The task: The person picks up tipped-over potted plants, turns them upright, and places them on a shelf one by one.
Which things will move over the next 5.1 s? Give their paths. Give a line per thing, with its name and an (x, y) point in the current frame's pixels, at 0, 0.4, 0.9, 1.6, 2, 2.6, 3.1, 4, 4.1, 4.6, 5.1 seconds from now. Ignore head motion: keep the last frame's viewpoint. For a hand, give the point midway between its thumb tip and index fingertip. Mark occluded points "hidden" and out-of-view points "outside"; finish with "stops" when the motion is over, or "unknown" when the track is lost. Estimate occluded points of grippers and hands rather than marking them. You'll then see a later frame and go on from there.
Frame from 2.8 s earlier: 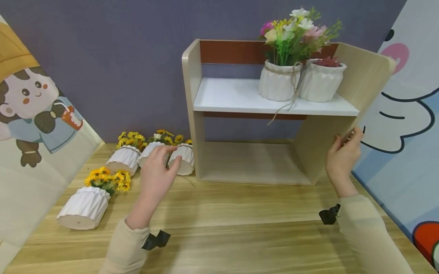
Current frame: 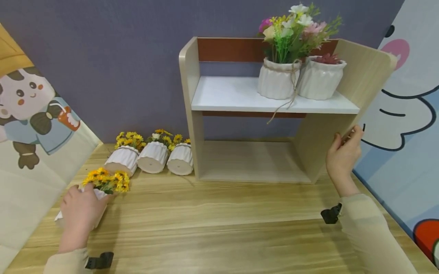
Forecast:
white pot of yellow and orange daisies: (89, 201) (88, 202) (88, 202) (91, 200) (93, 195) (98, 197) (98, 196) (99, 197) (100, 198) (113, 189) (135, 180)
left hand: (100, 192) (98, 193) (95, 193) (87, 198) (90, 196) (94, 199) (86, 195) (91, 193) (92, 192) (107, 187) (132, 178)

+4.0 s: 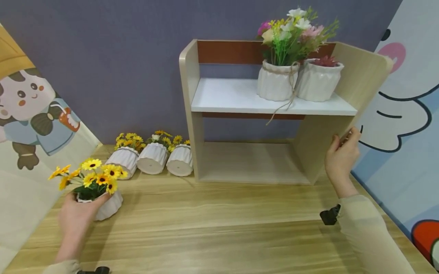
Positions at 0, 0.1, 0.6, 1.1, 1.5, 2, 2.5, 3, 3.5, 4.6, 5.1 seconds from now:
white pot of yellow and orange daisies: (99, 198) (100, 198) (113, 190) (135, 181) (157, 172) (179, 164) (200, 158) (218, 141) (225, 120) (231, 85) (232, 79)
left hand: (90, 193) (91, 193) (106, 187) (131, 178) (155, 169) (181, 159) (201, 152) (218, 132) (227, 108) (233, 72) (233, 66)

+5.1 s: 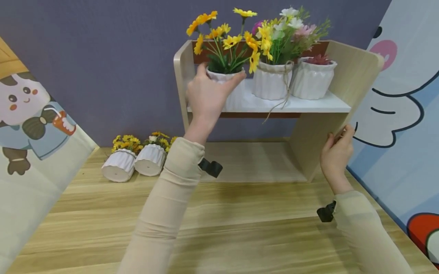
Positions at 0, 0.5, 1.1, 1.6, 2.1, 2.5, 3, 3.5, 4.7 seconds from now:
left hand: (228, 66) (228, 60) (227, 59) (224, 57) (217, 71) (216, 81) (195, 96) (174, 106) (179, 143)

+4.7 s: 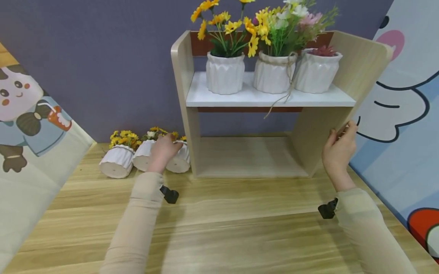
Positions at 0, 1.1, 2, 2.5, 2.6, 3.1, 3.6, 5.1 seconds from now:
twine-tied white pot of yellow daisies: (180, 155) (180, 154) (178, 155) (176, 162) (174, 164) (169, 173) (166, 175) (168, 181)
left hand: (178, 139) (184, 141) (180, 150) (178, 160) (176, 163) (170, 175) (162, 181) (166, 175)

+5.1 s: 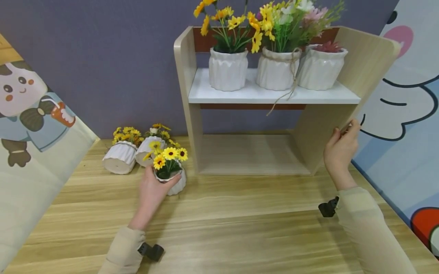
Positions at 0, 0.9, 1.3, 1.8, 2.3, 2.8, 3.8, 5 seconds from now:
twine-tied white pot of yellow daisies: (170, 177) (182, 181) (196, 182) (212, 180) (225, 176) (234, 168) (258, 156) (283, 151)
left hand: (168, 172) (180, 175) (196, 177) (213, 174) (227, 170) (236, 164) (261, 151) (287, 146)

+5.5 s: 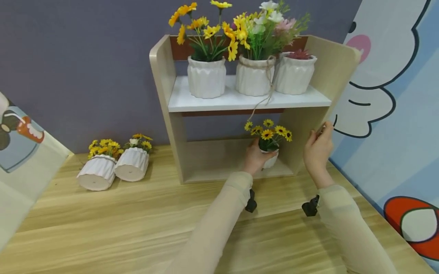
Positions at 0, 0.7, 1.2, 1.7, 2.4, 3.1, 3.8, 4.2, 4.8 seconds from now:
left hand: (271, 144) (271, 144) (267, 148) (259, 155) (235, 160) (211, 162) (178, 164) (159, 158) (147, 150)

